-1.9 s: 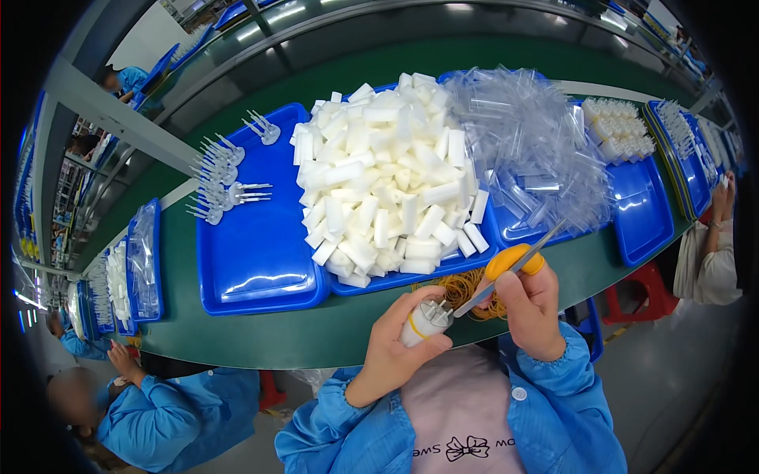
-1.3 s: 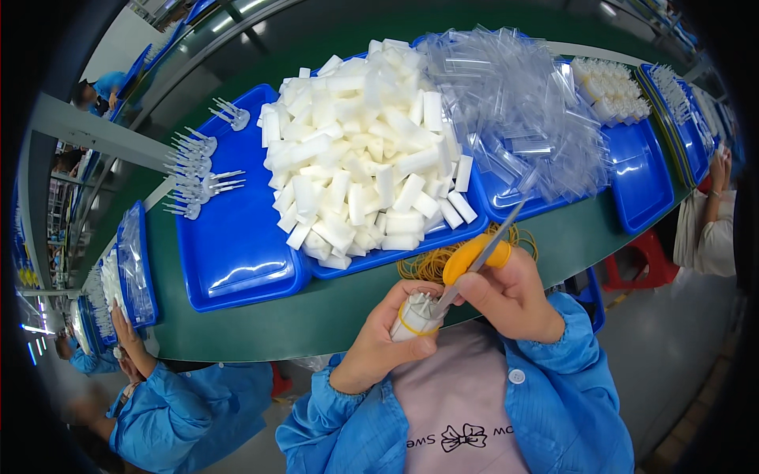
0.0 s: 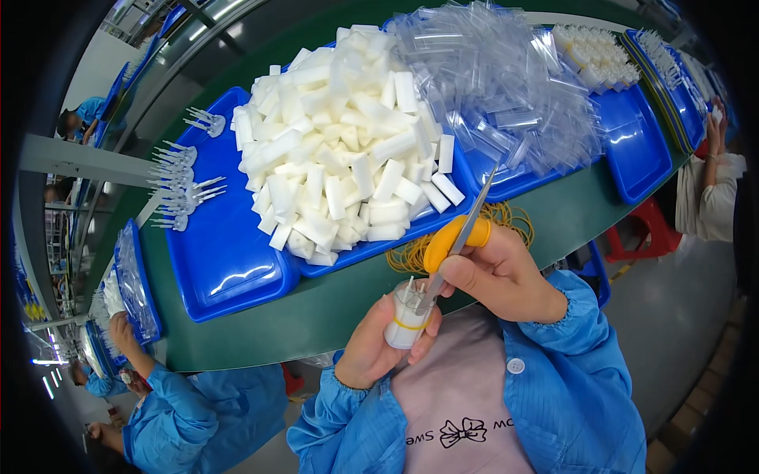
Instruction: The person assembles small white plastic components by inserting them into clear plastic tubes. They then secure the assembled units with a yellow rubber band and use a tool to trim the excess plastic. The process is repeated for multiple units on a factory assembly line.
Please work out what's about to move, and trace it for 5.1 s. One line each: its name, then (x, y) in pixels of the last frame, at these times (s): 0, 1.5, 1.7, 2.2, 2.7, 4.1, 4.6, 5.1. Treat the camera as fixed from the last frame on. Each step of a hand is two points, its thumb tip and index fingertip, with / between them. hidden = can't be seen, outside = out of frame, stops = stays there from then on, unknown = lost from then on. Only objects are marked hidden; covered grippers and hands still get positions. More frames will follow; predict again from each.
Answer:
rubber-banded white assembly: (409, 316) (414, 311) (415, 316) (410, 310) (438, 307) (450, 307) stops
metal tweezers: (461, 237) (505, 219) (461, 226) (560, 248) (565, 203) stops
left hand: (376, 285)/(437, 291) (373, 298)/(439, 284) (383, 307)/(441, 290) (374, 290)/(438, 276) (415, 298)/(450, 272) (437, 307)/(459, 272) (440, 314)/(456, 271) (440, 307)/(457, 268)
right hand: (446, 268)/(429, 261) (493, 235)/(474, 230) (457, 240)/(440, 246) (537, 236)/(536, 219) (497, 327)/(499, 241) (454, 343)/(454, 272) (458, 340)/(455, 272) (455, 335)/(450, 269)

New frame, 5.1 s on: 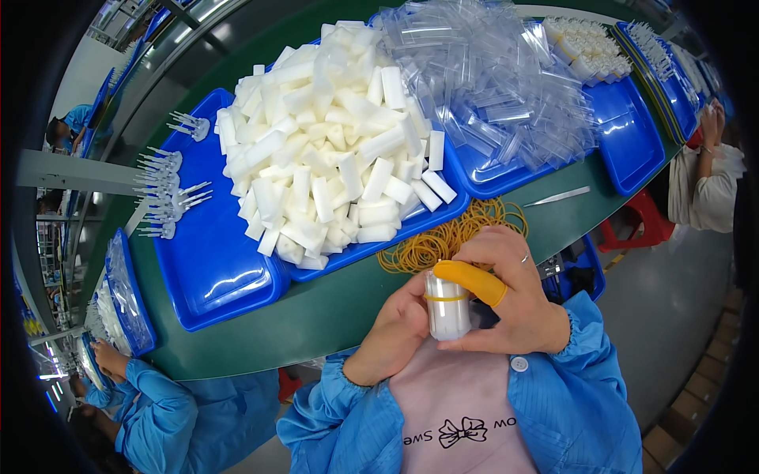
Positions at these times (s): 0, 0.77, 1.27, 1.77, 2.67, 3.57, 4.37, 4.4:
rubber-banded white assembly: (447, 306) (435, 321) (633, 127) (628, 94) (637, 91) stops
white pronged plastic holder: (189, 197) (189, 197) (189, 197) (189, 197) (191, 231) (190, 239) (217, 298) (223, 299)
left hand: (435, 308)/(451, 267) (434, 342)/(428, 297) (244, 296)/(228, 266) (178, 232)/(169, 197) (209, 244)/(192, 242) (210, 253)/(201, 240) (240, 310)/(224, 316) (248, 313)/(232, 319)
right hand: (452, 335)/(444, 269) (476, 349)/(459, 260) (634, 133)/(649, 111) (629, 91)/(650, 87) (406, 52)/(372, 26) (468, 127)/(443, 100) (428, 127)/(419, 108) (425, 127)/(418, 109)

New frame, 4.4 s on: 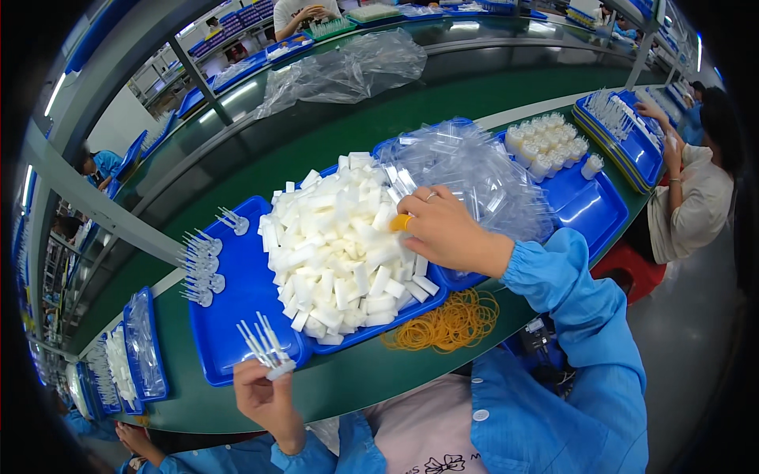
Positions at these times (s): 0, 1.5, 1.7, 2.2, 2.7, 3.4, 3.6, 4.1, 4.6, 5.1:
white pronged plastic holder: (269, 350) (426, 372) (427, 369) (417, 353) (384, 342) (407, 343) (418, 358) (391, 341) (405, 344) (401, 350)
white foam sleeve: hidden (453, 327) (449, 337) (421, 355) (391, 344) hidden hidden hidden hidden hidden
white foam sleeve: hidden hidden hidden hidden (407, 269) (420, 332) (424, 363) hidden hidden hidden
white foam sleeve: hidden hidden hidden hidden hidden hidden hidden hidden (420, 296) (414, 357)
left hand: (280, 369)/(267, 371) (411, 397)/(411, 383) (419, 397)/(417, 383) (415, 382)/(405, 371) (383, 372)/(375, 360) (404, 380)/(412, 374) (413, 376)/(407, 363) (390, 369)/(385, 355) (404, 372)/(407, 360) (403, 369)/(397, 353)
right hand: (413, 240)/(407, 228) (461, 320)/(451, 301) (461, 325)/(450, 314) (438, 335)/(428, 319) (404, 283)/(399, 262) (425, 314)/(422, 309) (427, 347)/(424, 337) (412, 288)/(413, 272) (423, 284)/(416, 275) (419, 344)/(414, 334)

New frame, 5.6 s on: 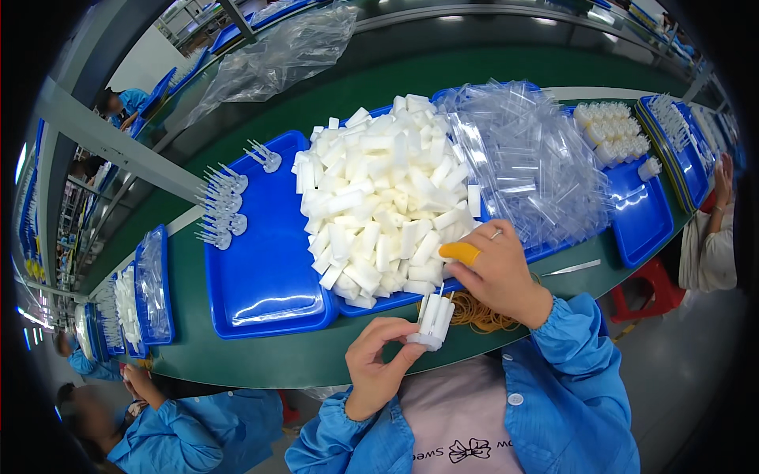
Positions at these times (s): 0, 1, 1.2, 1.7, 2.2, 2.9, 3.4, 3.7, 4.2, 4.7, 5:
white pronged plastic holder: (432, 321) (440, 342) (440, 344) (440, 347) (432, 340) (418, 322) (428, 331) (435, 335) (437, 336) (444, 343) (445, 348)
white foam sleeve: hidden (458, 282) (454, 292) (440, 348) hidden hidden hidden hidden hidden hidden hidden
white foam sleeve: hidden hidden hidden hidden hidden hidden (460, 265) (448, 280) (450, 295) (460, 320) (450, 354)
left hand: (422, 346)/(414, 324) (423, 367)/(425, 355) (423, 371)/(429, 363) (423, 362)/(408, 341) (418, 363)/(407, 345) (403, 344)/(397, 328) (415, 358)/(415, 346) (424, 364)/(432, 358) (422, 372)/(440, 363) (429, 380)/(449, 373) (430, 382)/(445, 377)
right hand: (455, 267)/(448, 247) (474, 268)/(459, 242) (467, 279)/(452, 255) (455, 342)/(445, 327) (445, 318)/(428, 295) (445, 259)/(440, 244) (472, 255)/(456, 250) (454, 264)/(441, 258) (455, 286)/(450, 279) (467, 313)/(463, 303) (454, 352)/(451, 340)

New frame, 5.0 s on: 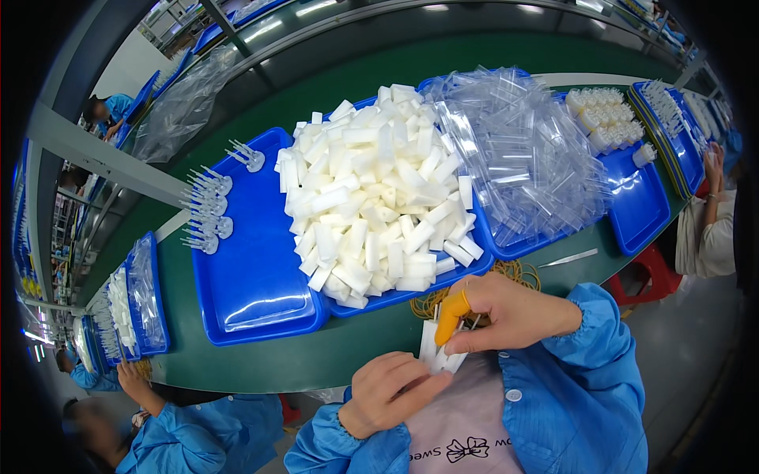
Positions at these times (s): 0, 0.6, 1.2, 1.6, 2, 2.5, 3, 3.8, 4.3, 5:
white pronged plastic holder: (441, 347) (442, 341) (416, 320) (415, 320) (415, 318) (421, 319) (447, 327) (455, 327) (451, 314) (443, 322)
clear plastic tube: hidden hidden hidden hidden hidden (493, 226) (490, 285) (475, 294) (478, 292) (475, 310)
left hand: (427, 381)/(442, 377) (443, 371)/(412, 326) (406, 352)/(380, 308) (407, 352)/(381, 311) (406, 351)/(383, 312) (412, 351)/(391, 314) (435, 358)/(421, 323) (448, 363)/(439, 325) (432, 337)/(413, 287) (440, 339)/(436, 296)
right hand: (450, 352)/(447, 339) (445, 352)/(437, 320) (517, 216)/(521, 189) (512, 215)/(514, 198) (477, 211)/(477, 176) (500, 227)/(508, 217) (509, 286)/(502, 252) (492, 292)/(486, 264) (499, 292)/(493, 262) (483, 323)/(482, 298)

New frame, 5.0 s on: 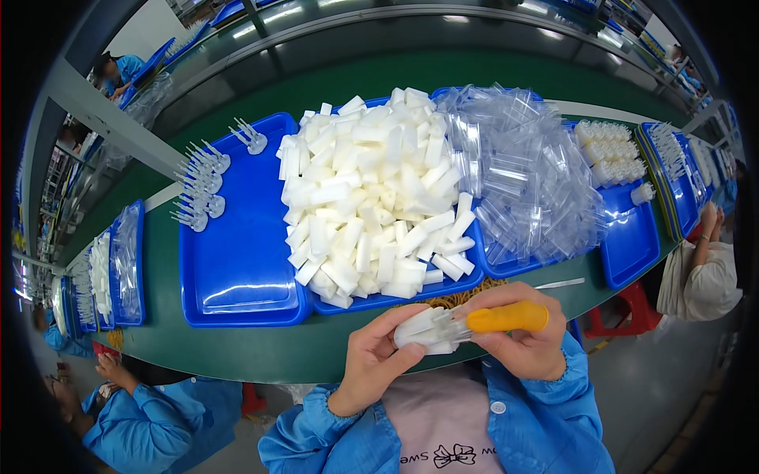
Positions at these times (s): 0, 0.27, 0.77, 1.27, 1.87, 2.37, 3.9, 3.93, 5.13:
white pronged plastic holder: (427, 332) (420, 332) (423, 351) (435, 390) (430, 345) (408, 333) (417, 325) (416, 325) (422, 331)
clear plastic tube: (463, 325) (459, 327) (453, 358) (462, 389) (455, 336) (455, 316) hidden hidden hidden
left hand: (422, 349)/(423, 306) (417, 349)/(414, 308) (417, 365)/(425, 327) (426, 392)/(454, 382) (395, 338)/(426, 318) (402, 363)/(390, 331) (405, 355)/(392, 318) (403, 356)/(390, 318) (411, 362)/(392, 330)
right hand: (469, 339)/(472, 314) (467, 337)/(472, 309) (479, 366)/(476, 361) (495, 419)/(477, 420) (473, 348)/(470, 336) (474, 319)/(474, 280) (482, 283)/(481, 257) (487, 267)/(488, 241) (483, 297)/(490, 267)

